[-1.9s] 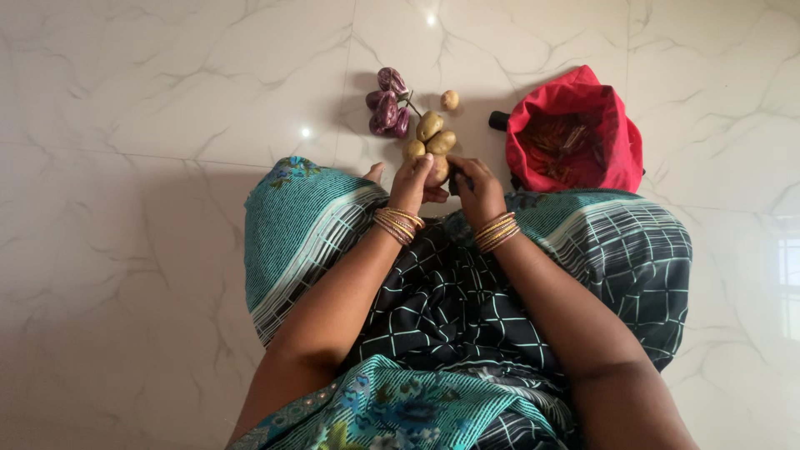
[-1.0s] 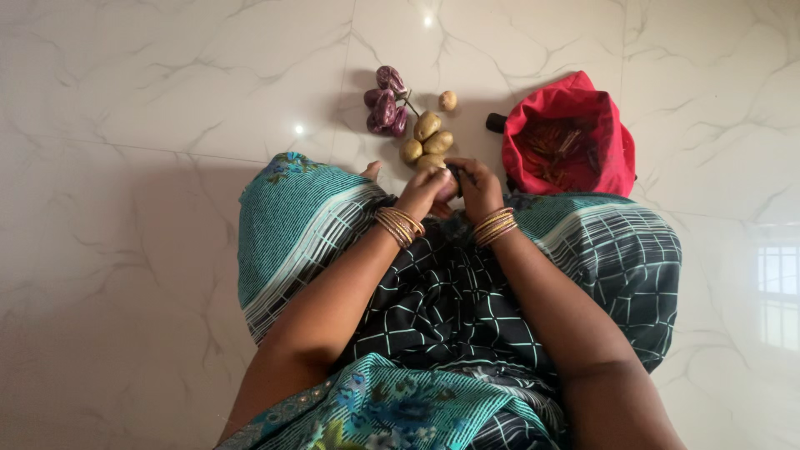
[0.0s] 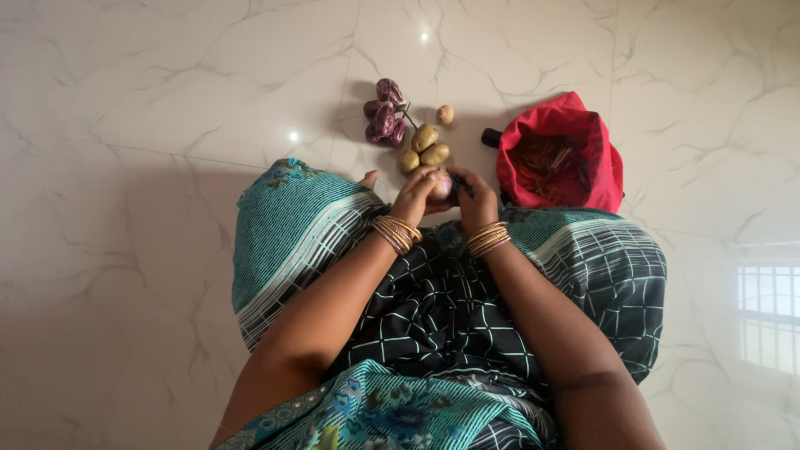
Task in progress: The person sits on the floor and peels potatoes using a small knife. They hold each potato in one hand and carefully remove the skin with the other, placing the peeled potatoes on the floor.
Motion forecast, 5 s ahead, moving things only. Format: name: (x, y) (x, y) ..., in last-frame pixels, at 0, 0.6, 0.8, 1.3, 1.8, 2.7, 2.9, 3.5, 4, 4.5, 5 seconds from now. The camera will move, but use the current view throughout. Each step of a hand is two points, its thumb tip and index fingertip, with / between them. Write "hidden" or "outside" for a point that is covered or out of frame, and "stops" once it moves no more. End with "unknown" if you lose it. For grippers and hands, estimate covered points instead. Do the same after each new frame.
pinkish-brown potato: (440, 186) (427, 178) (431, 183) (435, 179) (438, 177) (440, 189) (434, 180) (439, 188) (422, 170) (436, 183) (442, 188)
left hand: (431, 175)/(438, 169) (437, 177)/(430, 166) (443, 184)/(436, 170) (441, 177)/(437, 167) (439, 174)/(438, 164) (448, 189)/(445, 176) (440, 180)/(436, 167) (451, 193)/(438, 173) (429, 172)/(421, 157) (441, 183)/(440, 171) (443, 186)/(445, 174)

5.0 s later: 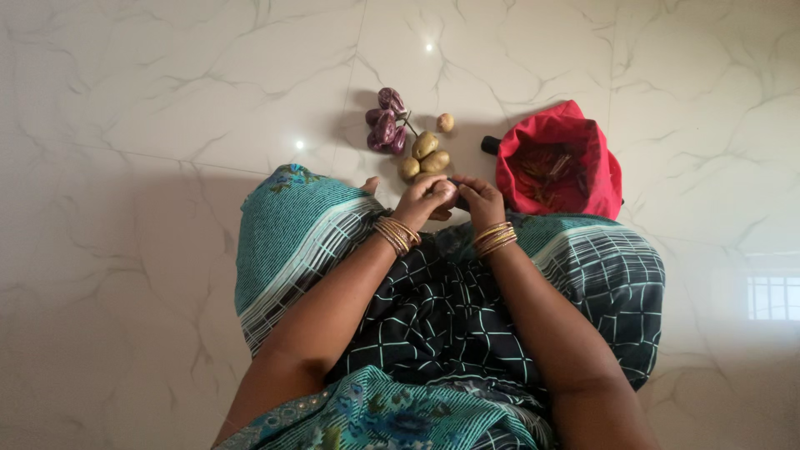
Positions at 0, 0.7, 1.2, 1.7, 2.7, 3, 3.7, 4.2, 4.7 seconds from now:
pinkish-brown potato: (444, 193) (434, 187) (437, 185) (437, 191) (425, 184) (435, 192) (427, 187) stops
small dark blue peeling knife: (460, 193) (453, 187) (456, 194) (455, 188) (441, 190) (451, 189) stops
left hand: (445, 191)/(447, 179) (440, 189)/(440, 180) (446, 194)/(438, 173) (446, 203)/(437, 176) (438, 189)/(425, 175) (448, 199)/(434, 179) (440, 192)/(431, 170) stops
right hand: (461, 186)/(454, 178) (454, 189)/(449, 177) (453, 188)/(446, 178) (453, 186)/(447, 176) (442, 195)/(435, 185) (454, 188)/(450, 177) (444, 195)/(440, 183) stops

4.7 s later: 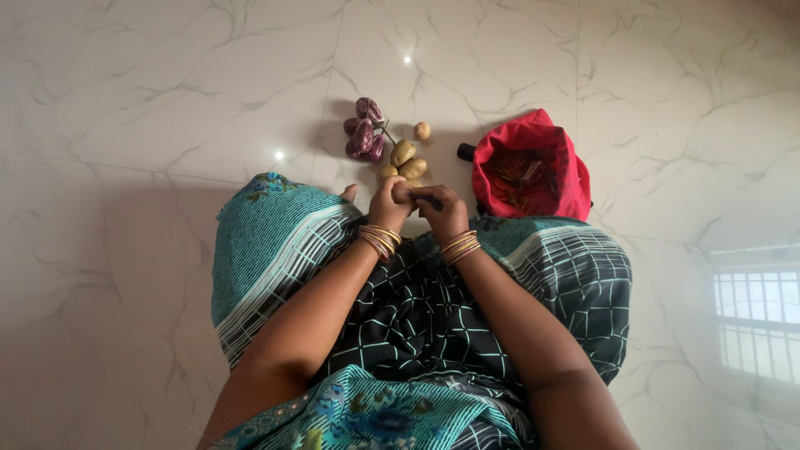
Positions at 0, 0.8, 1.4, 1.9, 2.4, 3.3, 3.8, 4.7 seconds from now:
pinkish-brown potato: (401, 194) (416, 199) (416, 202) stops
left hand: (415, 199)/(404, 180) (425, 208)/(418, 190) (422, 203)/(419, 191) (422, 201)/(414, 193) (424, 202)/(412, 197) (421, 199)/(414, 193) (419, 200)/(413, 195) (426, 207)/(418, 200)

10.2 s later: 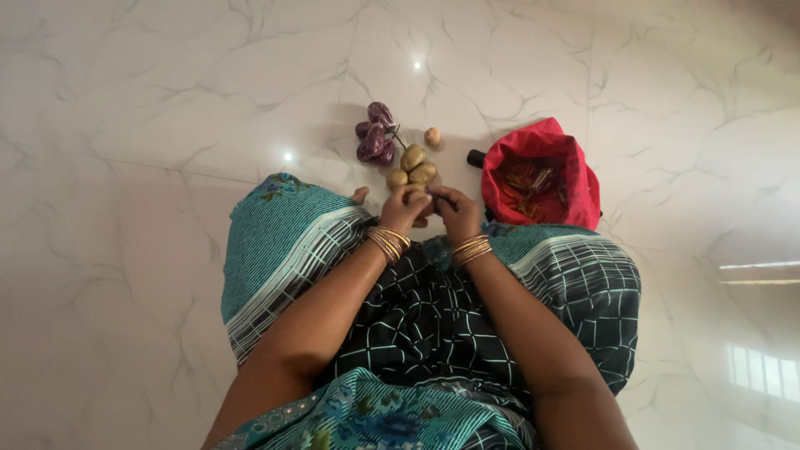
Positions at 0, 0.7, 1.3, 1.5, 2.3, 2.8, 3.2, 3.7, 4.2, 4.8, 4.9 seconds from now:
left hand: (426, 195)/(419, 189) (415, 182)/(410, 177) (413, 187)/(410, 182) (428, 199)/(426, 194) (418, 190)/(405, 182) (419, 191)/(408, 181) (428, 200)/(419, 189) (426, 203)/(416, 189) (433, 211)/(421, 192) (437, 213)/(424, 192) (439, 220)/(428, 196)

